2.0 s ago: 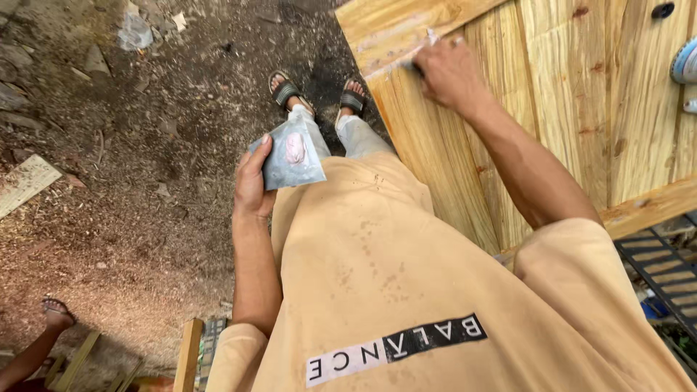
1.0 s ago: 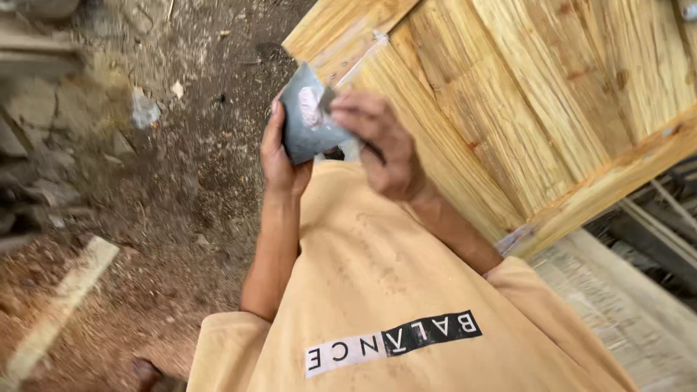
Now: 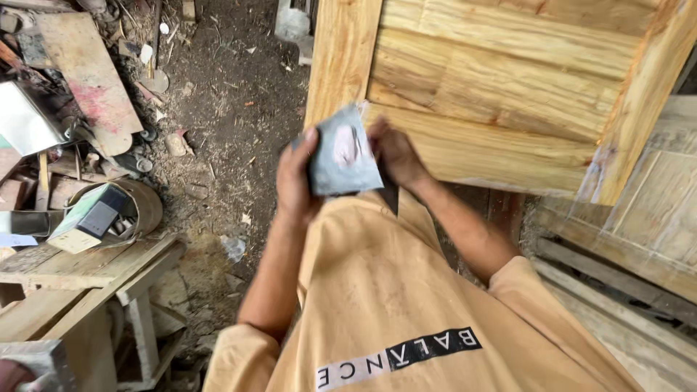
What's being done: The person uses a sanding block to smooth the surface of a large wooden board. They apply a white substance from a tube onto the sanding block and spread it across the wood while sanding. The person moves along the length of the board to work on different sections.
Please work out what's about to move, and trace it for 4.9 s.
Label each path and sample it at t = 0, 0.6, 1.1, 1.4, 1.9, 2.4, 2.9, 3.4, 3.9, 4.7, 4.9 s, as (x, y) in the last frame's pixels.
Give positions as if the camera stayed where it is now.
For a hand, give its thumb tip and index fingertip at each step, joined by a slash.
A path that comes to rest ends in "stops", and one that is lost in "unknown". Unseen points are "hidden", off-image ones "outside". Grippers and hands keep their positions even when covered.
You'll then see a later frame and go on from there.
metal scraper plate with putty blob: (343, 155) (322, 33) (237, 59) (226, 36) (253, 36) (261, 20) (276, 30) (285, 31) outside outside outside
plain metal putty scraper: (386, 185) (381, 46) outside outside outside outside outside outside outside outside outside
left hand: (315, 133)/(335, 128) outside (206, 32)/(225, 43) (199, 10)/(218, 24) (233, 5)/(247, 20) outside/(258, 2) outside/(270, 16) outside/(278, 15) outside outside outside
right hand: (392, 111)/(368, 128) (405, 67)/(376, 63) outside outside outside outside outside (481, 3)/outside outside outside (484, 4)/outside

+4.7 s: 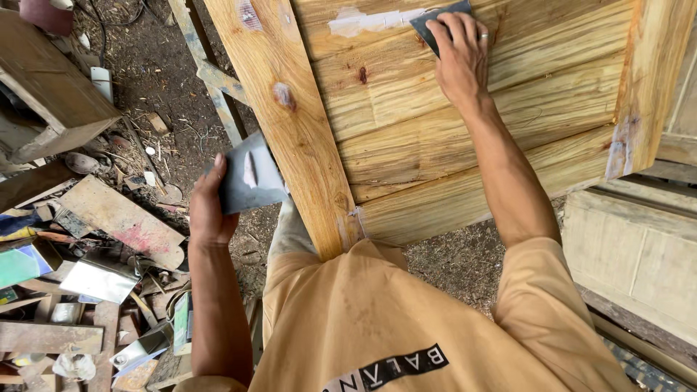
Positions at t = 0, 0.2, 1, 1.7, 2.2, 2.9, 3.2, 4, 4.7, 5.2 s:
metal scraper plate with putty blob: (251, 175) (245, 196) (262, 198) (265, 201) (273, 203) (342, 202) (319, 234) (315, 289) (368, 311) (370, 329)
plain metal putty scraper: (439, 24) (439, 27) (460, 17) (472, 11) (518, 27) (391, 234) (367, 218) (448, 217) (419, 317) (412, 219)
left hand: (218, 156)/(235, 164) (214, 181)/(228, 181) (235, 183)/(250, 184) (238, 183)/(255, 185) (247, 187)/(260, 189) (316, 196)/(334, 172) (284, 232)/(300, 200) (288, 284)/(305, 262) (345, 304)/(356, 287) (353, 348)/(354, 329)
right hand: (442, 52)/(434, 25) (439, 59)/(431, 23) (464, 44)/(462, 9) (478, 41)/outside (526, 43)/(521, 18) (386, 248)/(388, 248) (372, 232)/(364, 227) (462, 206)/(463, 194) (449, 319)/(418, 332) (421, 208)/(412, 220)

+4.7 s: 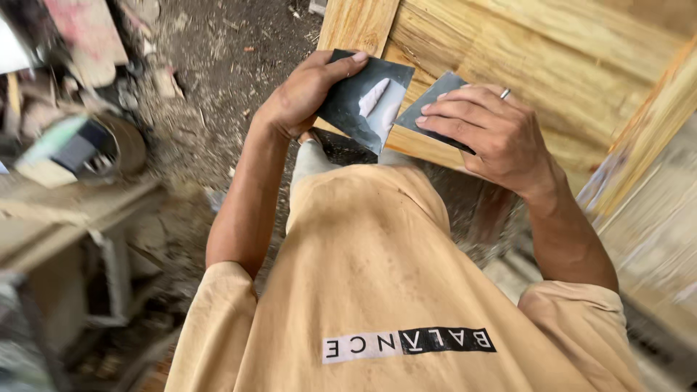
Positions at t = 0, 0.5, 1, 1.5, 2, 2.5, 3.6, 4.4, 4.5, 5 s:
metal scraper plate with putty blob: (366, 100) (335, 156) (355, 257) (371, 246) (381, 258) (387, 256) (416, 246) (418, 236) (423, 214) (431, 183)
plain metal putty scraper: (435, 109) (453, 59) (401, 34) (405, 17) (406, 20) (402, 28) (413, 24) (443, 38) (434, 51) (446, 148)
left hand: (359, 53)/(370, 66) (307, 159)/(317, 145) (332, 266)/(336, 251) (350, 257)/(356, 245) (362, 272)/(365, 258) (367, 271)/(369, 258) (395, 261)/(398, 248) (398, 246)/(400, 233) (400, 226)/(404, 212) (405, 203)/(407, 177)
right hand: (461, 135)/(426, 122) (470, 51)/(454, 58) (422, 13)/(403, 25) (426, 21)/(408, 27) (426, 16)/(407, 22) (421, 14)/(402, 23) (426, 28)/(411, 34) (455, 24)/(434, 40) (449, 44)/(425, 53) (463, 151)/(458, 162)

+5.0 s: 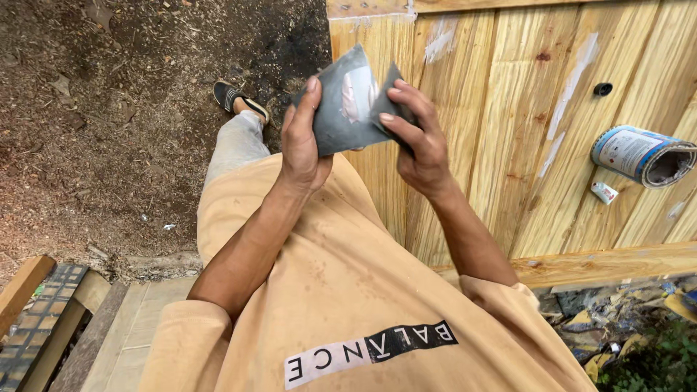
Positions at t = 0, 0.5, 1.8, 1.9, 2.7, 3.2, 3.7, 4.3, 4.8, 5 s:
metal scraper plate with putty blob: (346, 105) (371, 129) (290, 137) (294, 135) (309, 139) (309, 145) (335, 136) (300, 112) (288, 137) (288, 133)
plain metal putty scraper: (390, 103) (424, 117) (456, 67) (459, 61) (459, 58) (450, 58) (417, 100) (453, 79) (437, 85) (445, 88)
left hand: (309, 81)/(338, 74) (373, 92)/(375, 114) (260, 112)/(277, 117) (266, 111)/(283, 119) (285, 113)/(305, 127) (288, 116)/(309, 131) (321, 108)/(335, 121) (272, 87)/(296, 102) (259, 115)/(280, 121) (259, 113)/(279, 122)
right hand: (389, 128)/(384, 120) (432, 157)/(412, 147) (466, 96)/(439, 85) (468, 88)/(440, 79) (469, 82)/(442, 77) (474, 74)/(438, 69) (432, 116)/(413, 108) (470, 107)/(432, 100) (469, 107)/(427, 103) (462, 115)/(430, 107)

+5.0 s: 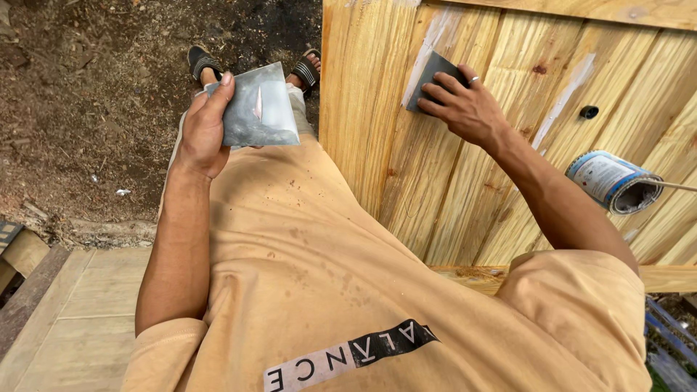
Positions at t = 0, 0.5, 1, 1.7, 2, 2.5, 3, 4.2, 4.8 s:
metal scraper plate with putty blob: (258, 108) (261, 113) (271, 112) (266, 114) (269, 111) (368, 98) (320, 83) (191, 195) (188, 204)
plain metal putty scraper: (436, 83) (430, 94) (427, 94) (426, 98) (432, 99) (445, 122) (389, 91) (421, 101) (424, 100)
left hand: (225, 79)/(249, 93) (227, 83)/(250, 97) (240, 83)/(261, 97) (237, 83)/(258, 99) (239, 80)/(259, 92) (334, 72)/(360, 55) (274, 66)/(303, 32) (160, 191)/(176, 174) (156, 201)/(169, 184)
right hand: (449, 114)/(418, 101) (450, 125)/(414, 114) (447, 122)/(411, 111) (446, 125)/(409, 114) (446, 124)/(415, 113) (435, 144)/(462, 131) (376, 119)/(376, 108) (423, 119)/(414, 112) (421, 133)/(413, 121)

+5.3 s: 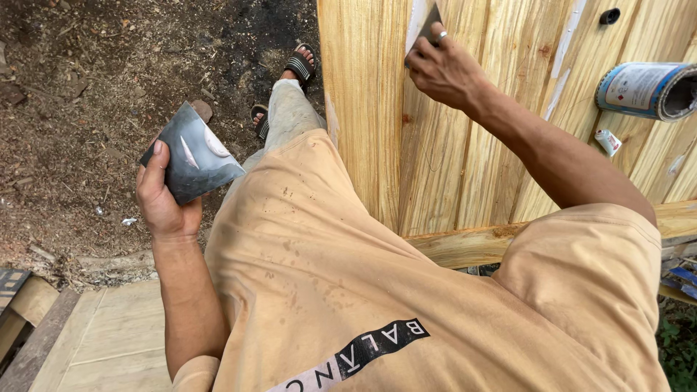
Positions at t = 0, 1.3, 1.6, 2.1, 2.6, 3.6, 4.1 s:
metal scraper plate with putty blob: (194, 155) (233, 13) (236, 7) (243, 15) (247, 10) outside outside
plain metal putty scraper: (426, 33) (440, 35) (428, 31) (415, 35) (412, 31) (450, 31) (444, 11)
left hand: (157, 146)/(171, 132) outside outside outside outside outside outside
right hand: (432, 71)/(426, 61) (433, 54)/(426, 48) (426, 64)/(424, 55) (428, 69)/(414, 61) (427, 70)/(416, 61) (453, 47)/(450, 32) (443, 15)/outside

